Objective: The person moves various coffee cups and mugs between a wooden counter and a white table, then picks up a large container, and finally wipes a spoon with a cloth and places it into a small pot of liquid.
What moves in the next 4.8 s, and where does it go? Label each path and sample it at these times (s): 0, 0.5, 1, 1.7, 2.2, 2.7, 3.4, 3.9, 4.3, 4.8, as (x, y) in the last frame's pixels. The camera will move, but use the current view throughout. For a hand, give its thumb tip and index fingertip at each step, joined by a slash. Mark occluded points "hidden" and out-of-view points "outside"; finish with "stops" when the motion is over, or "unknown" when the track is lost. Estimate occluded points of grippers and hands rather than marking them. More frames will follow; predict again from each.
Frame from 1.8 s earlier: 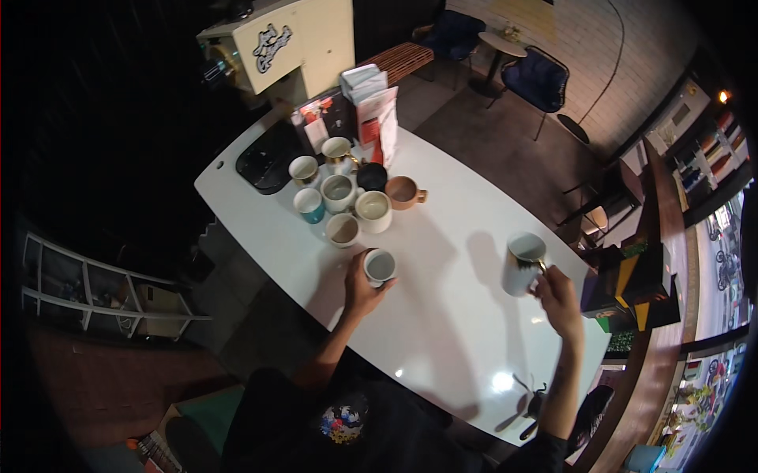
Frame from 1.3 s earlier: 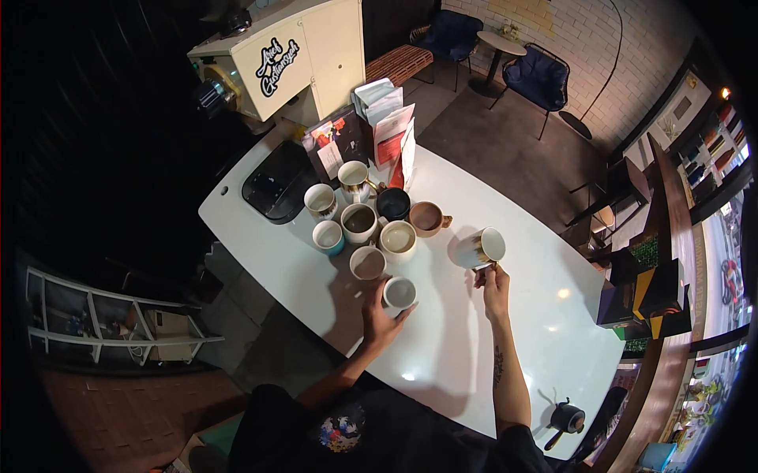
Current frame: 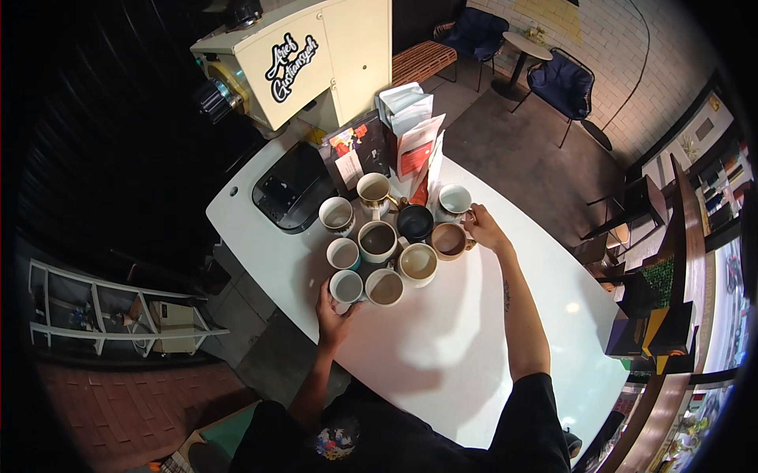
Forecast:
clear plastic tub of yellow powder: hidden hidden outside outside outside outside outside outside (650, 465) (546, 396)
blue lidded plastic container: hidden outside outside outside outside outside outside outside hidden (625, 383)
left hand: (364, 303)/(336, 275) (356, 294)/(325, 275) (601, 465)/(623, 448) outside/(664, 453) outside/(659, 448) outside outside outside/(645, 470) outside/(658, 441) (532, 407)/(550, 369)
right hand: (465, 222)/(466, 209) (555, 306)/(553, 293) unknown

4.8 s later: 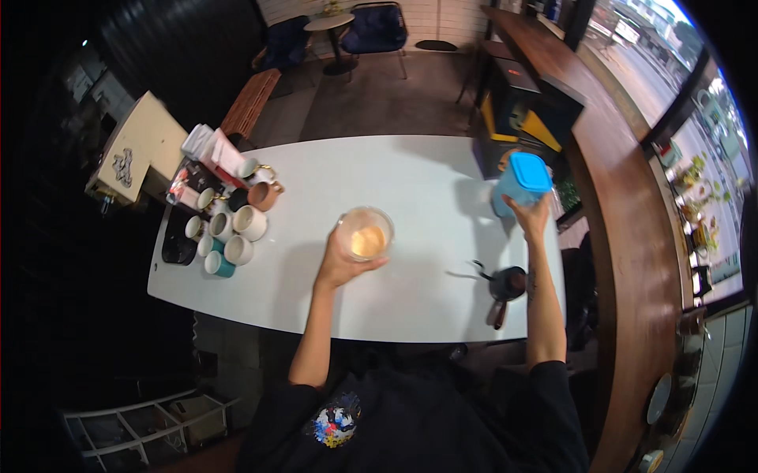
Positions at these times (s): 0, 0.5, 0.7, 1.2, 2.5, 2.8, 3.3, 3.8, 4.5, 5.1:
clear plastic tub of yellow powder: (365, 235) (282, 243) (285, 245) (336, 237) (505, 225) stops
blue lidded plastic container: outside outside outside outside outside outside outside (659, 425) (551, 194) (547, 188)
left hand: (386, 260)/(368, 216) (303, 253)/(282, 230) (306, 256)/(285, 233) (326, 272)/(318, 234) (455, 316)/(450, 319) (514, 409)/(512, 416) (545, 422)/(550, 420) (558, 319)/(568, 307) (503, 234)/(518, 191) (533, 210)/(541, 189)
right hand: (506, 196)/(538, 181) (500, 221)/(510, 219) (394, 237)/(397, 224) (336, 256)/(351, 210) (526, 339)/(556, 336) outside unknown

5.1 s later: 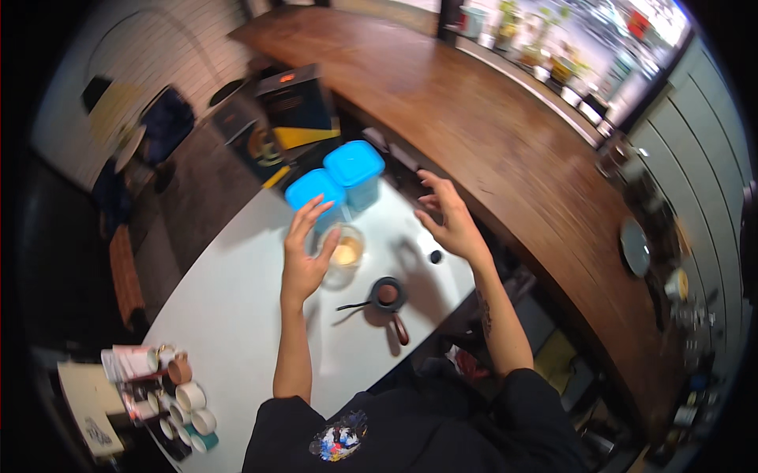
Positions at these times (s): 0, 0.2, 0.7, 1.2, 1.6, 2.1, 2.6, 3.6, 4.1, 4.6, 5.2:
large metal spoon: (673, 330) (673, 330) (673, 330) (665, 319) (669, 339) (651, 372) (631, 360) (522, 384) (245, 431) (226, 460) (213, 465)
small translucent plastic spoon: hidden hidden hidden (690, 307) (690, 307) (690, 307) (690, 308) (566, 376) (281, 415) (206, 418) (204, 432)
left hand: (338, 231)/(330, 204) (472, 271)/(477, 242) (618, 254)/(615, 231) (617, 253)/(609, 238) (619, 246)/(616, 226) (641, 369)/(634, 375) (619, 358)/(616, 363) (507, 394)/(517, 372) (261, 430)/(267, 418) (246, 456)/(245, 448) (233, 462)/(231, 453)
right hand: (418, 214)/(421, 174) (511, 262)/(517, 232) (647, 365)/(648, 364) (652, 336)/(656, 338) (664, 351)/(658, 353) (610, 392)/(609, 390) (687, 313)/(677, 318) (567, 379)/(559, 385) (299, 416)/(299, 416) (226, 419)/(219, 414) (213, 427)/(216, 425)

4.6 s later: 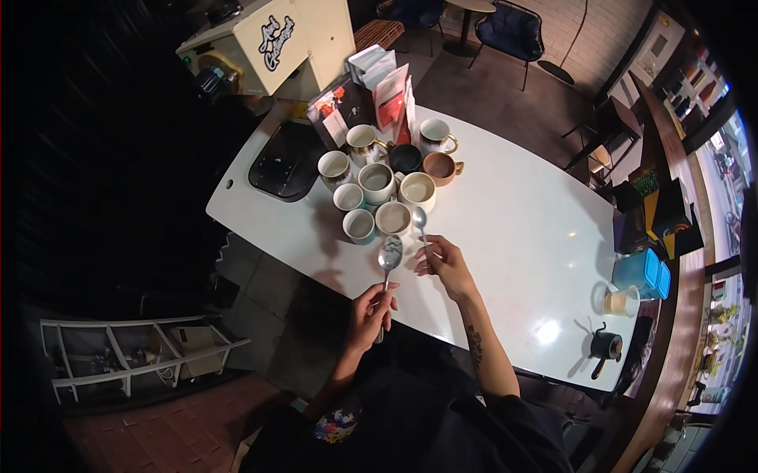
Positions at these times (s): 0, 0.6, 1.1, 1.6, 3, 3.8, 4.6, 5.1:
large metal spoon: (387, 278) (367, 263) (499, 298) (562, 434) outside outside stops
small translucent plastic spoon: (422, 228) (394, 228) hidden hidden hidden hidden hidden hidden
left hand: (392, 296)/(399, 288) (372, 282)/(379, 274) (480, 310)/(487, 308) (545, 428)/(543, 426) (547, 461)/(545, 462) (536, 468)/(542, 465) (548, 465)/(545, 471) (544, 472)/(544, 472)
right hand: (429, 253)/(423, 239) (402, 237)/(400, 238) (497, 316)/(480, 318) (532, 432)/(522, 423) outside outside stops

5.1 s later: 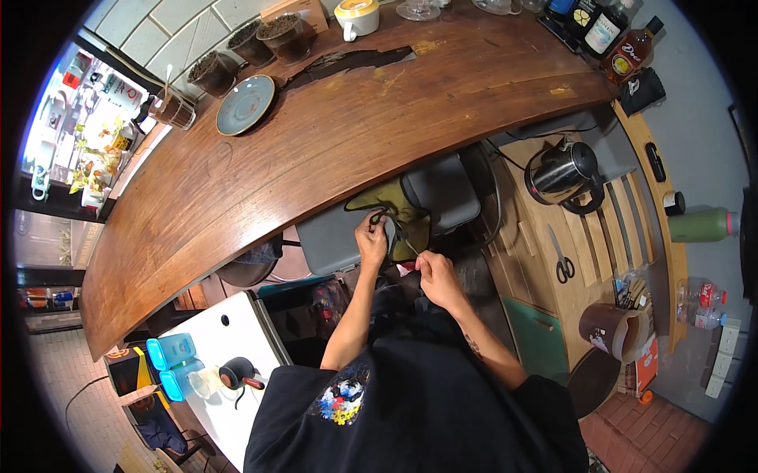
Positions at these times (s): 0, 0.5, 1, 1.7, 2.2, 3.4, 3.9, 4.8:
large metal spoon: (410, 246) (404, 240) (414, 256) hidden hidden (409, 232) (420, 254) (442, 235)
green cloth with black trim: (394, 215) (389, 220) (388, 212) (387, 212) (390, 208) (382, 236) (384, 239) (386, 221)
left hand: (384, 216)/(385, 211) (371, 218)/(382, 212) (395, 225)/(388, 215) (369, 208)/(363, 209) (369, 212)/(361, 205) (359, 254)/(373, 236) (349, 265)/(370, 241) (379, 227)/(381, 239)
right hand: (421, 259)/(420, 266) (416, 262)/(409, 271) (420, 261)/(418, 265) (414, 239)/(411, 233) (418, 231)/(416, 226) (425, 238)/(428, 240) (438, 259)/(442, 260) (425, 253)/(428, 251)

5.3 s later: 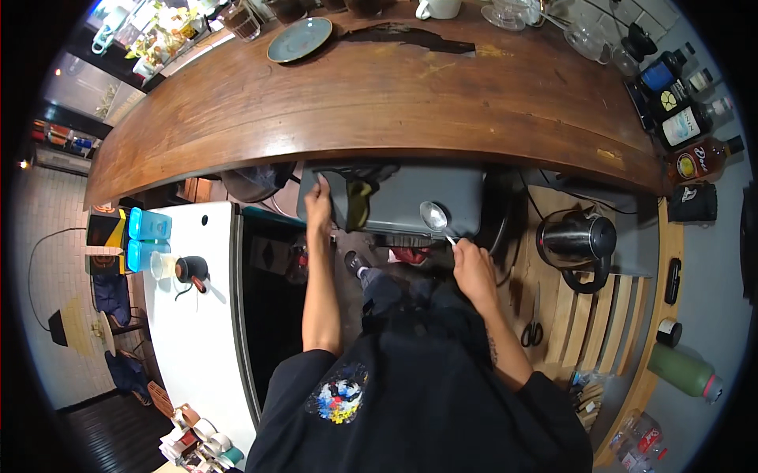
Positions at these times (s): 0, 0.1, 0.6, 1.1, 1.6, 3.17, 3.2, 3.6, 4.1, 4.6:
large metal spoon: (445, 233) (447, 222) (457, 229) (441, 230) (454, 237) (284, 173) (286, 154) (322, 93) (316, 89) (316, 89)
green cloth with black trim: (355, 195) (370, 193) (400, 193) (401, 192) (382, 196) stops
left hand: (322, 177)/(334, 187) (336, 177)/(346, 179) (352, 178)/(366, 177) (388, 198)/(373, 191) (350, 236)/(348, 235) (230, 287)/(247, 298) (233, 282)/(249, 294) (246, 242)/(259, 249) (217, 243)/(227, 241) (203, 296)/(207, 292)
right hand: (457, 247)/(460, 253) (458, 239)/(461, 245) (467, 243)/(469, 249) (454, 249)/(454, 249) (463, 256)/(460, 261) (300, 209)/(303, 205) (301, 180)/(304, 175) (342, 99)/(339, 94) (232, 185)/(222, 181) (219, 269)/(224, 268)

